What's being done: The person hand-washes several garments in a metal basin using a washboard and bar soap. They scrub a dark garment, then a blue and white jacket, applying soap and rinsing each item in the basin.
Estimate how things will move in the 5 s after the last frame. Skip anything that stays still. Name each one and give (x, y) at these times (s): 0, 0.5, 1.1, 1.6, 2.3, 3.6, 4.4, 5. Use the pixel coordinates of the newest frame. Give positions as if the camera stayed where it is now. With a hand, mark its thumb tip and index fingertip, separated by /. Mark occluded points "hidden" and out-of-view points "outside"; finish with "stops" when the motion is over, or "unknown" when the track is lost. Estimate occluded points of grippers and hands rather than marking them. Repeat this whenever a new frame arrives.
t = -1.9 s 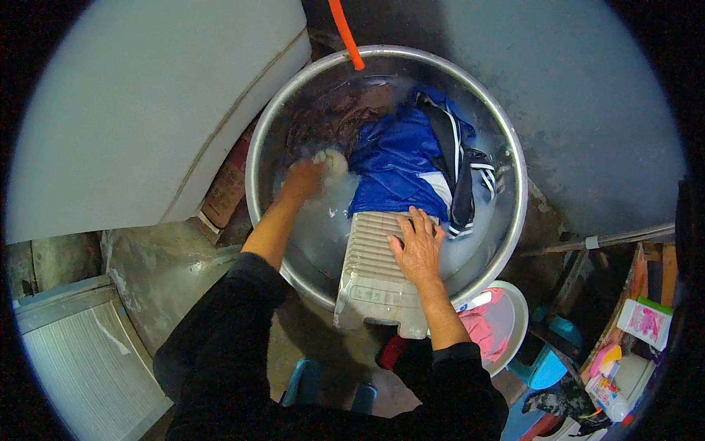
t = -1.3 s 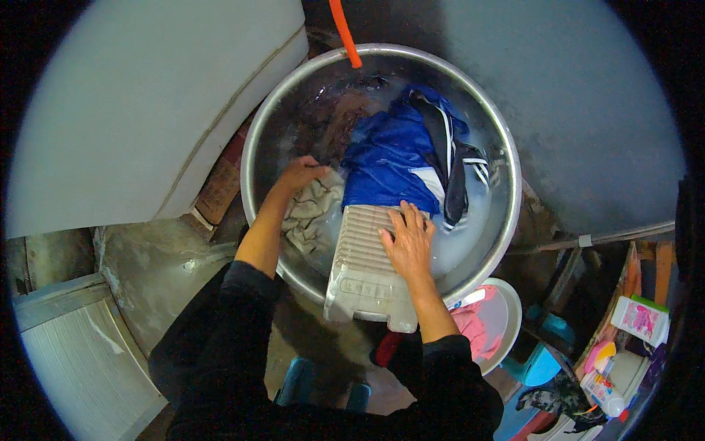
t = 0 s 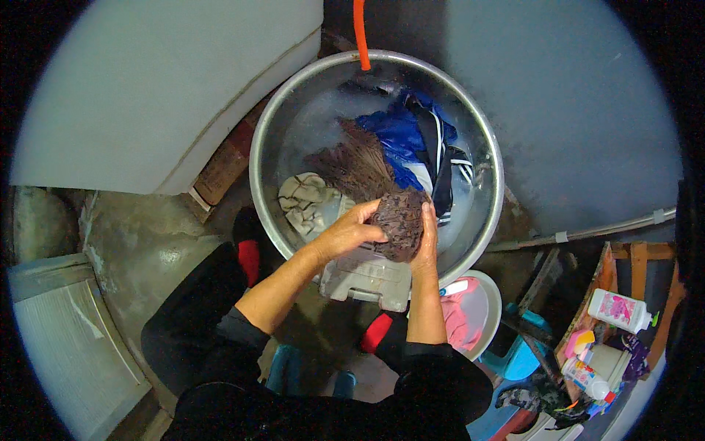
brown patterned garment: (383, 201) (361, 195) (362, 213) (368, 225) (375, 231) (375, 231) (374, 245) (349, 180)
left hand: (378, 237)/(394, 209) (378, 233)/(372, 232) (395, 254)/(392, 249) (387, 239)/(384, 233) (390, 200)/(386, 187) (371, 201)/(366, 192) (371, 217)/(367, 210) (336, 149)/(324, 149)
right hand: (417, 205)/(415, 192) (380, 237)/(380, 222) (393, 237)/(389, 226) (389, 241)/(391, 230) (388, 204)/(393, 193) (382, 207)/(386, 202) (381, 222)/(384, 213) (371, 172)/(379, 159)

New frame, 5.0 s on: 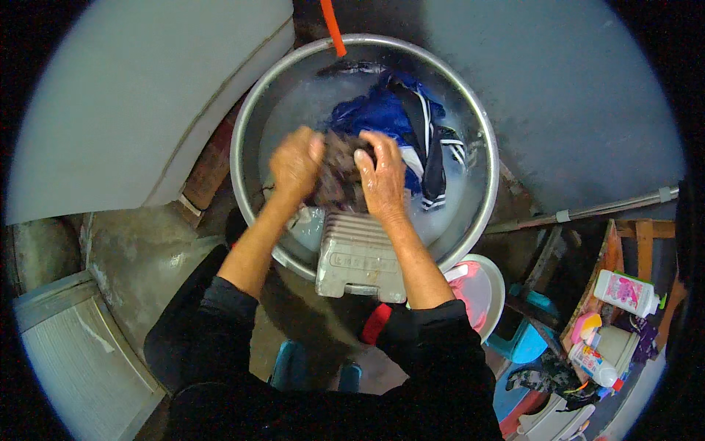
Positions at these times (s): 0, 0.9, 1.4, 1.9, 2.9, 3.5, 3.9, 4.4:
brown patterned garment: (338, 171) (289, 171) (296, 145) (318, 164) (357, 201) (366, 215) (376, 228) (366, 235)
left hand: (320, 141)/(309, 142) (289, 132)/(283, 119) (282, 164)/(288, 138) (308, 174)/(312, 156) (364, 190)/(362, 163) (374, 226)/(372, 220) (371, 224)/(367, 217) (364, 237)/(361, 228)
right hand: (358, 162)/(365, 148) (354, 219)/(358, 202) (349, 221)/(353, 204) (354, 218)/(362, 188) (381, 191)/(387, 183) (381, 212)/(386, 209) (376, 222)/(381, 207) (370, 227)/(373, 214)

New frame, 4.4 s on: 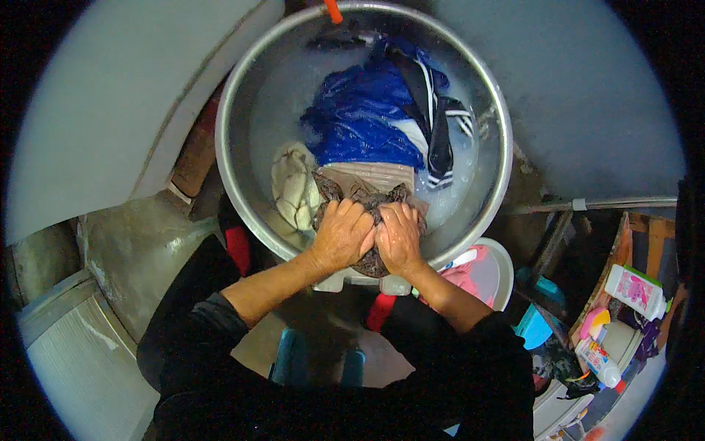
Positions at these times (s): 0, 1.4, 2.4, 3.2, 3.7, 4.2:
brown patterned garment: (371, 218) (376, 213) (372, 216) (379, 218) (417, 229) (427, 274)
left hand: (369, 221)/(365, 211) (374, 184)/(367, 175) (375, 235)/(370, 213) (387, 229)/(376, 188) (344, 228)/(331, 222) (302, 190)/(297, 184)
right hand: (376, 209)/(379, 195) (381, 183)/(389, 176) (379, 205)/(382, 208) (391, 179)/(389, 184) (553, 199)/(526, 193) (609, 235)/(586, 222)

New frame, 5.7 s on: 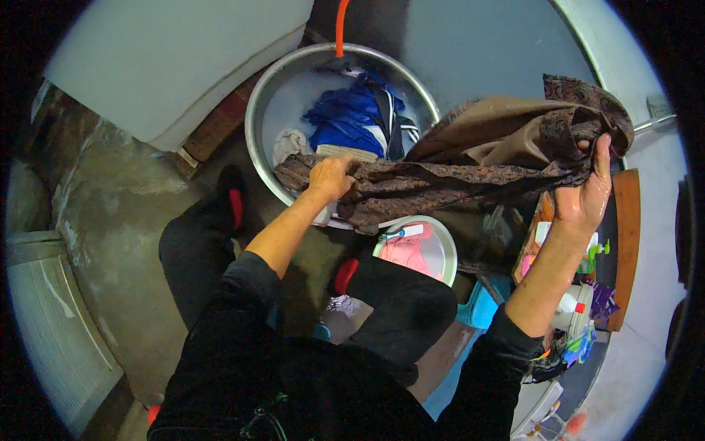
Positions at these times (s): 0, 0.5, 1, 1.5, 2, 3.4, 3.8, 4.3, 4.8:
brown patterned garment: (479, 160) (466, 159) (317, 96) (308, 123) (337, 52) (316, 71) (294, 129) (292, 150) (299, 144)
left hand: (350, 182)/(358, 159) (411, 174)/(406, 163) (275, 70)/(271, 66) (295, 125)/(289, 121) outside (297, 25)/(291, 21) (295, 183)/(294, 176) (287, 166)/(287, 143) (286, 132)/(294, 123)
right hand: (606, 138)/(591, 119) (550, 114)/(540, 103) (414, 75)/(429, 68) (338, 203)/(349, 184) (335, 199)/(347, 182) (335, 200)/(348, 183) (334, 202)/(346, 183) (336, 203)/(348, 185) (331, 197)/(343, 180)

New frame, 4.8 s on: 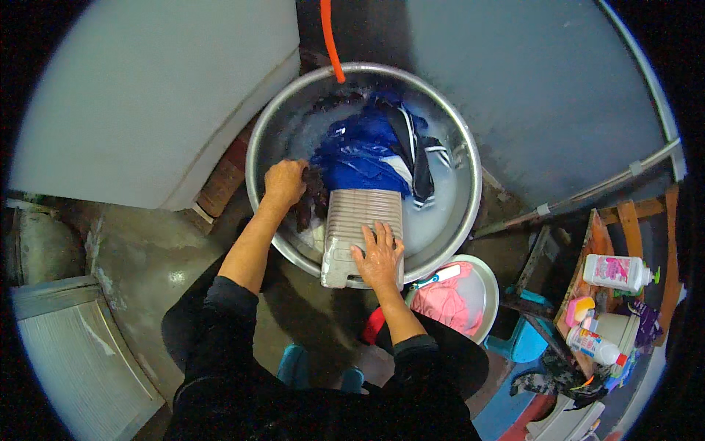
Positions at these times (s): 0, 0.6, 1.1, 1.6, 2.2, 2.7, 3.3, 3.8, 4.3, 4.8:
brown patterned garment: (312, 193) (380, 213) (416, 183) (418, 165) (402, 177) (393, 165) (381, 143) (391, 162) (394, 163) (361, 177)
left hand: (296, 182)/(304, 170) (371, 197)/(390, 193) (401, 184)/(425, 176) (376, 181)/(370, 131) (404, 216)/(391, 109) (384, 190)/(377, 107) (380, 157)/(356, 89) (384, 157)/(361, 114) (345, 125)/(358, 116) (306, 116)/(367, 100)
right hand: (354, 249)/(367, 227) (363, 242)/(385, 164) (389, 183)/(393, 164) (462, 164)/(455, 148) (434, 158)/(424, 142) (413, 166)/(421, 137) (425, 163)/(383, 152) (365, 197)/(370, 159) (389, 186)/(373, 167) (385, 206)/(344, 190)

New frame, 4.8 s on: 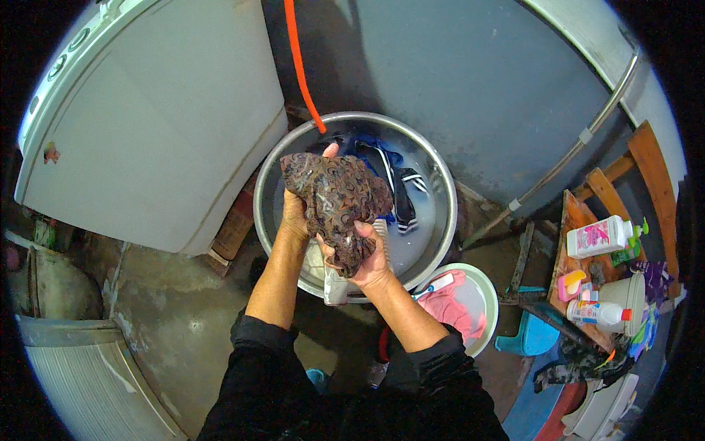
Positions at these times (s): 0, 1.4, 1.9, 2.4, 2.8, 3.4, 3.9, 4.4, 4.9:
brown patterned garment: (339, 204) (366, 212) (366, 219) (360, 222) (344, 228) (341, 243) (363, 240) (357, 227) (257, 94)
left hand: (294, 165)/(337, 147) (349, 181)/(341, 170) (357, 180)/(354, 172) (366, 189)/(354, 177) (312, 175)/(334, 152) (357, 212)/(340, 202) (370, 210)/(363, 205) (376, 212)/(365, 167) (254, 98)/(230, 67)
right hand: (360, 222)/(329, 216) (401, 198)/(378, 189) (392, 199)/(371, 193) (348, 241)/(344, 224) (360, 253)/(335, 241) (322, 266)/(324, 234) (337, 247)/(348, 224) (349, 245)/(364, 218) (362, 237)/(373, 203)

